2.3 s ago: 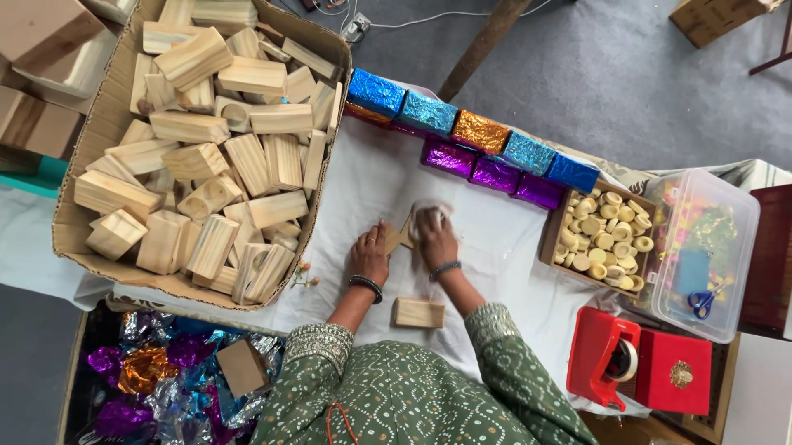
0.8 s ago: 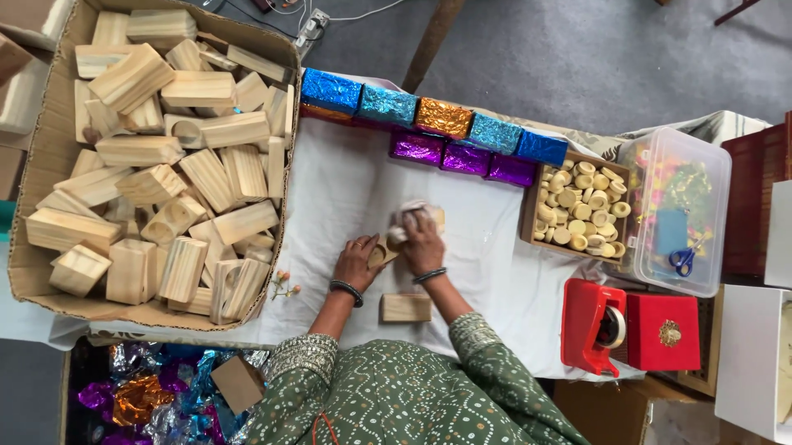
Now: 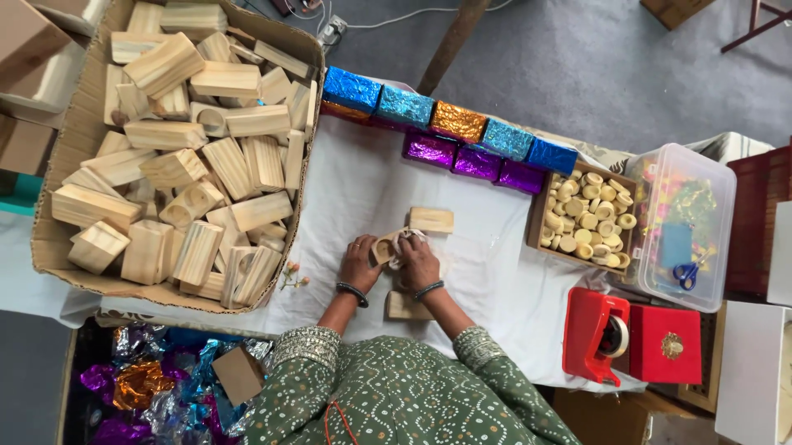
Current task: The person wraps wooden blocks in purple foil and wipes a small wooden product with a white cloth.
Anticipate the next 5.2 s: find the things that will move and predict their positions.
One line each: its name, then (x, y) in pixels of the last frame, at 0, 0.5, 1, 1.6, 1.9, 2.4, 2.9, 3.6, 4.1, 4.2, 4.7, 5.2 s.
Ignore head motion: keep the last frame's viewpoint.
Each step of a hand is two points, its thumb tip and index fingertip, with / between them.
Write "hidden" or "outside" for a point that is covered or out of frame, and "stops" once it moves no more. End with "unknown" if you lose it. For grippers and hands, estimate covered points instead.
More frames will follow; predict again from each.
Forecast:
white cloth: (403, 245) (385, 266) (402, 274) (406, 246) (415, 260) (397, 274) (442, 247) (423, 243) (406, 262) (402, 265) (417, 263) (456, 237)
wooden two-hole box with swivel lid: (407, 235) (388, 221) (398, 227) (398, 243) (404, 232) (405, 229) (398, 268) (395, 269) (385, 242) (386, 233) (381, 219) (407, 229)
left hand: (385, 263)/(377, 235) (373, 212)/(396, 213) (391, 223)/(399, 208) (390, 216)/(413, 225) (400, 224)/(407, 208) (406, 222)/(398, 213) (397, 224)/(410, 251) (397, 219)/(411, 233) (380, 220)/(400, 207) (388, 227)/(399, 209) (381, 216)/(395, 214) (375, 218)/(361, 214)
right hand: (405, 260)/(401, 237) (393, 265)/(388, 243) (403, 251)/(399, 246) (405, 260)/(407, 233) (422, 240)/(420, 232) (399, 289)/(399, 266) (447, 254)/(453, 233) (429, 256)/(430, 232) (406, 267)/(410, 249) (397, 268)/(406, 254) (416, 282)/(417, 261) (461, 253)/(450, 243)

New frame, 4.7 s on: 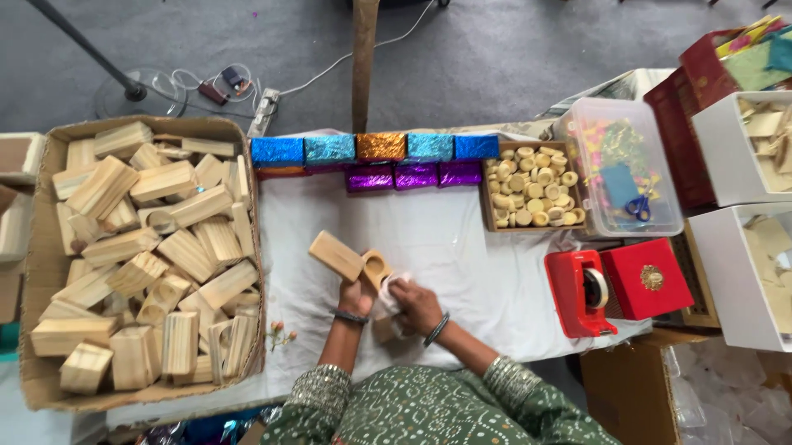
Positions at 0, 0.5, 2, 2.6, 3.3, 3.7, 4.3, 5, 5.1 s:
white cloth: (392, 293) (429, 256) (433, 252) (445, 243) (417, 234) (430, 249) (399, 264) (437, 249) (439, 246)
wooden two-hole box with swivel lid: (355, 262) (387, 262) (382, 266) (394, 261) (385, 268) (388, 266) (409, 255) stops
left hand: (353, 260)/(367, 253) (351, 263)/(340, 263) (361, 279)/(357, 278) (363, 277)/(359, 273) (368, 281)/(351, 264) (369, 280)/(351, 263) (361, 270)/(369, 260) (377, 270)/(370, 256) (382, 267)/(374, 252)
right hand: (398, 311)/(391, 291) (439, 269)/(425, 262) (401, 253)/(399, 249) (428, 266)/(428, 238) (419, 261)/(405, 238) (434, 272)/(422, 253) (384, 294)/(373, 271) (427, 282)/(424, 251) (426, 276)/(424, 249)

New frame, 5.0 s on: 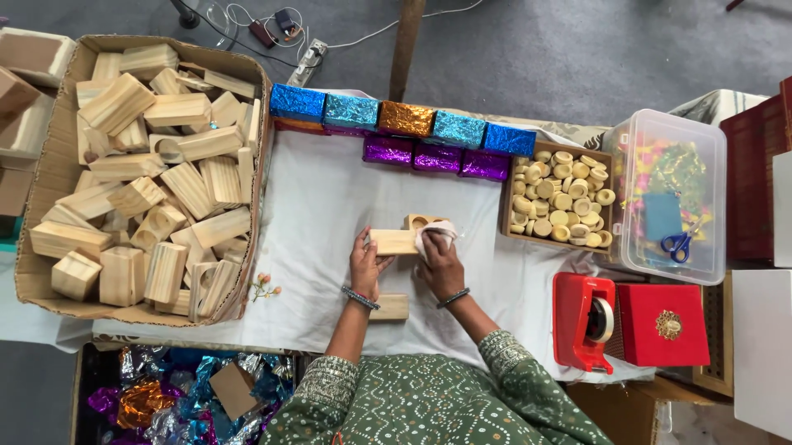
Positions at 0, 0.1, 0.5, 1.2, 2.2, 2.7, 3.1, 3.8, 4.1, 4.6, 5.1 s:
white cloth: (437, 235) (439, 232) (438, 267) (431, 232) (464, 246) (468, 246) (467, 241) (471, 247) (444, 240) (440, 240) (455, 260)
wooden two-hole box with swivel lid: (407, 236) (409, 238) (418, 247) (422, 249) (421, 241) stops
left hand: (373, 243)/(370, 228) (379, 240)/(374, 224) (382, 228)/(393, 229) (376, 238)/(388, 238) (389, 241)/(388, 241) (389, 243)/(389, 242) (388, 243)/(388, 241) (390, 243)/(390, 241) (389, 244)/(389, 242) (389, 245)/(390, 243) (384, 235)/(387, 235)
right hand: (419, 266)/(423, 234) (419, 259)/(423, 232) (430, 240)/(429, 229) (404, 249)/(403, 226) (459, 254)/(459, 235) (467, 255)/(468, 237) (457, 255)/(455, 235) (468, 258)/(465, 240) (443, 260)/(439, 243) (438, 257)/(436, 241) (462, 258)/(469, 231)

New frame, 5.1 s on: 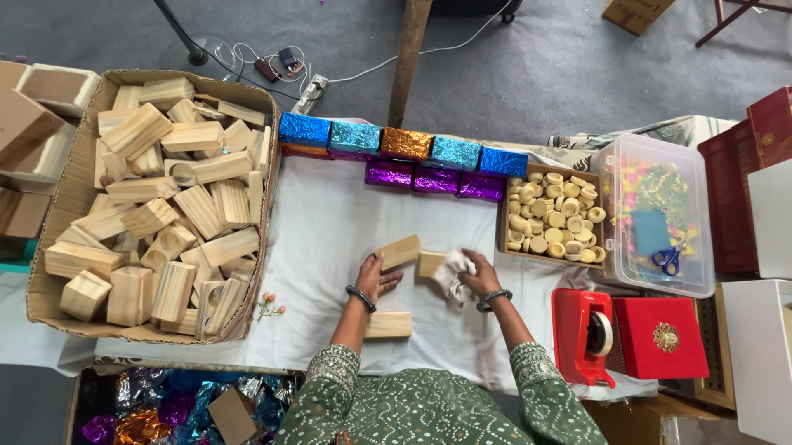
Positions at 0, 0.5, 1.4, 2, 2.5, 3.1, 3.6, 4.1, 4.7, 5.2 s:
white cloth: (453, 274) (437, 262) (446, 255) (445, 263) (435, 264) (431, 269) (428, 271) (425, 259) stops
wooden two-hole box with swivel lid: (415, 257) (406, 244) (406, 254) (409, 251) (419, 247) (419, 252) (406, 253) (396, 257) stops
left hand: (383, 252)/(386, 252) (372, 233)/(378, 229) (400, 264)/(399, 258) (404, 260)/(401, 254) (424, 262)/(412, 251) (421, 267)/(409, 258) (406, 267)/(404, 261) stops
right hand: (460, 272)/(465, 246) (435, 270)/(437, 240) (443, 279)/(433, 259) (442, 288)/(436, 262) (434, 275)/(439, 249) (431, 278)/(434, 253) (432, 278)/(429, 256) (430, 271)/(429, 245) (426, 267)/(424, 246) (423, 269)/(415, 251)

